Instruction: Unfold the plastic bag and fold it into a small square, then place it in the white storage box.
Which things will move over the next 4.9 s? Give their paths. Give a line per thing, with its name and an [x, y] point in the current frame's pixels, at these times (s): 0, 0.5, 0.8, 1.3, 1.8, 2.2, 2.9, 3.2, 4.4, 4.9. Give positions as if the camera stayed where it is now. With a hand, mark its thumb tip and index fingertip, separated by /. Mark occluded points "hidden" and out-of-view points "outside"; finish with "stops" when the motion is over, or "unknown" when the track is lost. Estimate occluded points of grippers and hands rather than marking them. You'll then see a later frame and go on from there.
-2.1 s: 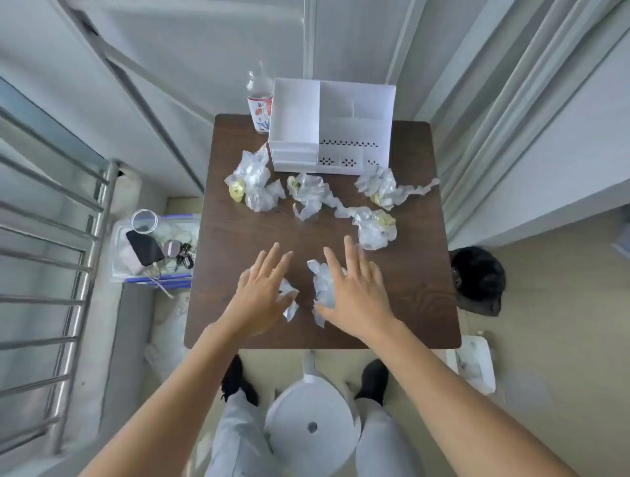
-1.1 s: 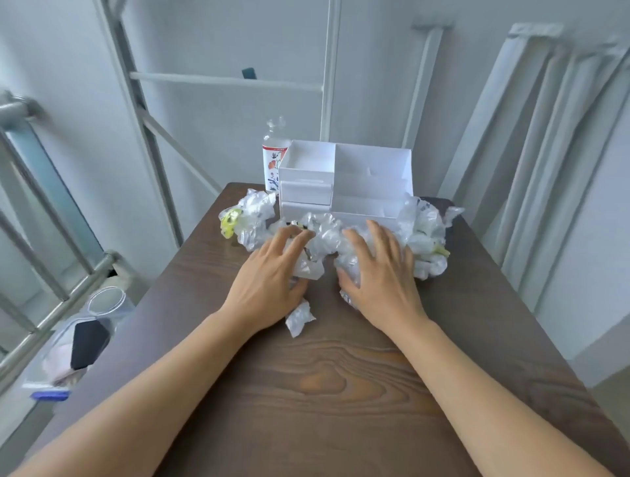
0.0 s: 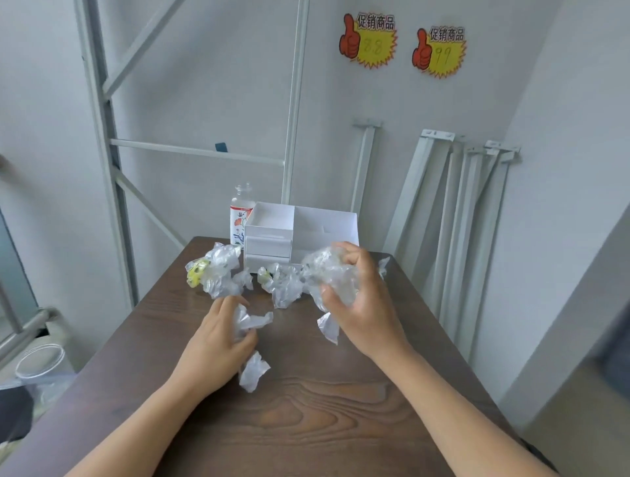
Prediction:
smiley-face plastic bag: [250, 339] [254, 344] [249, 353] [240, 361] [233, 358] [250, 324] [257, 316] [251, 318] [253, 328] [252, 326]
bunch of crumpled plastic bags: [330, 277] [383, 301] [368, 310] stops
left hand: [249, 330]/[248, 307] [256, 326]/[249, 294] [267, 339]/[252, 299] [277, 333]/[251, 319] [259, 307]/[227, 300] [267, 286]/[259, 301] [249, 306]/[247, 291] [225, 306]/[234, 291] [213, 280]/[207, 289] [199, 273]/[205, 282]
right hand: [324, 284]/[334, 259] [394, 285]/[413, 280] [408, 263]/[428, 252] [251, 361]/[250, 348] [242, 343]/[240, 329] [274, 293]/[259, 297] [295, 301]/[284, 307] [291, 315]/[285, 310] [327, 277]/[328, 307] [327, 277]/[324, 293]

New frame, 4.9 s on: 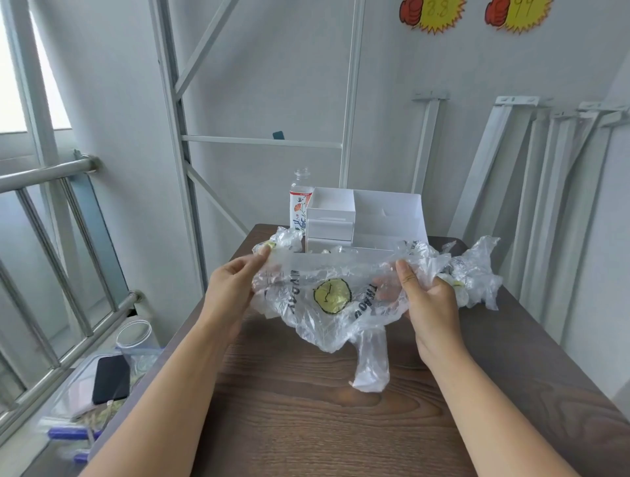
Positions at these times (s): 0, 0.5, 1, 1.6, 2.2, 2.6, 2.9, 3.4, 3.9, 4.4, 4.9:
smiley-face plastic bag: [333, 297] [326, 295] [310, 297] [305, 293] [290, 261] [286, 292] [279, 329] [294, 299] [306, 289] [314, 293] [306, 296]
left hand: [270, 251]/[274, 261] [264, 259]/[260, 264] [245, 249]/[242, 253] [234, 242]/[231, 247] [217, 240]/[225, 241] [204, 293]/[219, 289] [219, 338]/[227, 345] [292, 310]/[294, 305] [285, 304]/[306, 306] [281, 290]/[283, 296] [260, 293]/[251, 330]
right hand: [400, 256]/[393, 274] [403, 258]/[402, 251] [424, 253]/[414, 260] [471, 243]/[441, 250] [384, 261]/[370, 255] [359, 283]/[344, 274] [344, 293]/[337, 274] [392, 254]/[350, 266] [336, 311]/[333, 317] [337, 298]/[342, 300] [374, 293]/[389, 295]

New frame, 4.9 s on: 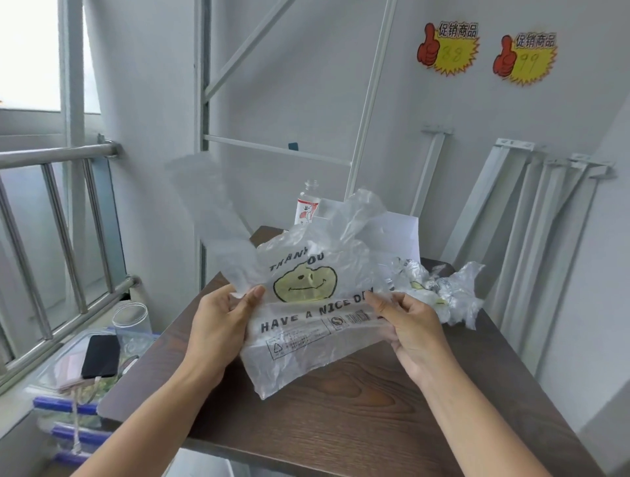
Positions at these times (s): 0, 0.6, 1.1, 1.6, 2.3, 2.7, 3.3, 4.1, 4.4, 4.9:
smiley-face plastic bag: [307, 290] [322, 316] [329, 335] [370, 332] [380, 389] [386, 394] [378, 387] [371, 394] [373, 400] [367, 403]
left hand: [265, 284]/[254, 315] [154, 261]/[157, 240] [365, 294]/[338, 264] [321, 280]/[302, 279] [282, 303]/[246, 306] [245, 298]/[244, 302] [336, 281]/[361, 285] [337, 384]/[319, 326] [362, 354]/[350, 313] [337, 343]/[320, 306]
right hand: [366, 297]/[379, 301] [403, 290]/[392, 291] [402, 259]/[389, 267] [448, 258]/[437, 262] [446, 330]/[441, 330] [444, 339]/[464, 366] [424, 321]/[413, 316] [409, 375]/[427, 340] [392, 353]/[404, 323] [399, 364]/[418, 330]

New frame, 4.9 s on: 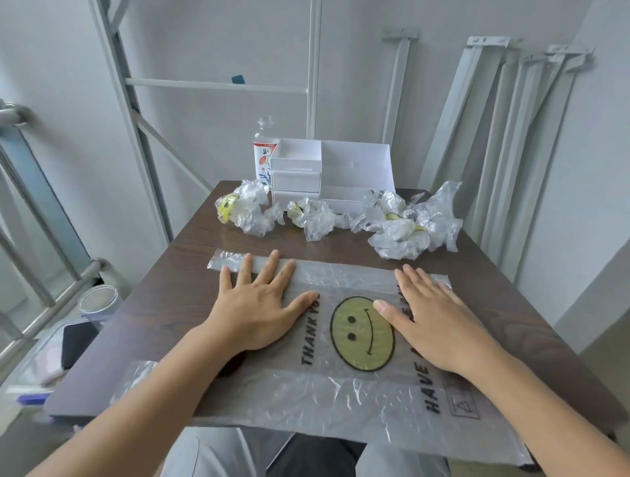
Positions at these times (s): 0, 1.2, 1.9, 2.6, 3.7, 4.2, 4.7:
smiley-face plastic bag: [352, 342] [347, 340] [317, 334] [296, 293] [281, 306] stops
left hand: [313, 289]/[292, 254] [244, 340]/[244, 292] outside/[335, 373] [211, 301]/[231, 325] [210, 307]/[176, 278] [188, 307]/[168, 303] [181, 315]/[172, 314]
right hand: [380, 299]/[399, 262] [406, 353]/[421, 302] [369, 355]/[386, 316] [419, 352]/[396, 292] [360, 292]/[358, 265] [354, 285]/[350, 250] [358, 282]/[362, 281]

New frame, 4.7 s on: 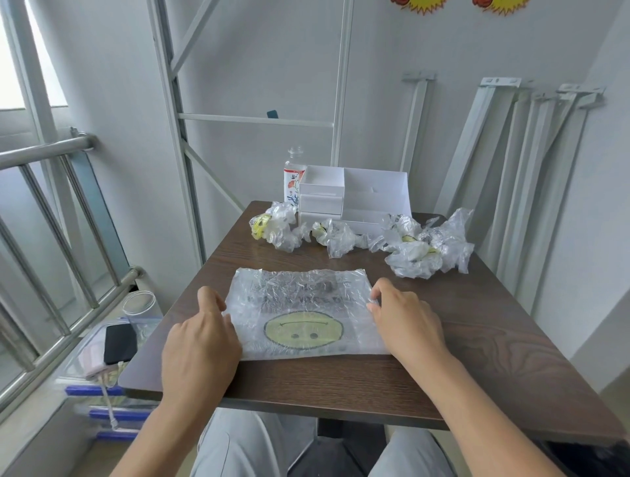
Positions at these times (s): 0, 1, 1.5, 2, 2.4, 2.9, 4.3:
smiley-face plastic bag: [303, 315] [287, 312] [307, 322] [318, 310] [312, 312] [332, 276] [309, 335]
left hand: [223, 315]/[218, 313] [322, 342]/[319, 301] [290, 315]/[268, 282] [324, 349]/[331, 313] [290, 345]/[297, 349] [304, 253]/[312, 263] [257, 376]/[297, 355]
right hand: [375, 296]/[378, 295] [322, 297]/[312, 294] [348, 316]/[357, 281] [369, 336]/[381, 300] [377, 319]/[375, 304] [455, 271]/[404, 280] [373, 387]/[340, 361]

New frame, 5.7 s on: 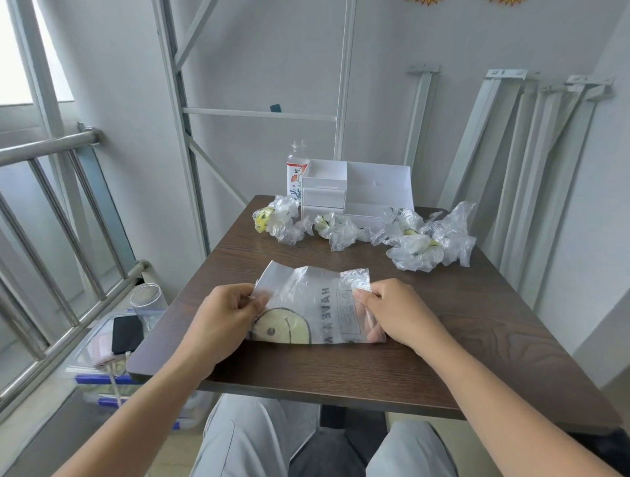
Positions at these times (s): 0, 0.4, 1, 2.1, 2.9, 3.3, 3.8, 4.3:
smiley-face plastic bag: [313, 310] [308, 313] [320, 314] [318, 323] [338, 345] [339, 320] [332, 317] [327, 321]
left hand: [265, 294]/[269, 308] [259, 296]/[249, 283] [270, 307]/[283, 285] [306, 329]/[272, 303] [322, 415]/[337, 335] [315, 324]/[273, 347] [303, 309]/[284, 348] [297, 321]/[283, 349]
right hand: [357, 287]/[373, 311] [360, 287]/[368, 311] [363, 293]/[375, 289] [350, 305]/[350, 271] [381, 385]/[366, 367] [368, 314]/[364, 316] [353, 288]/[375, 312] [346, 286]/[365, 296]

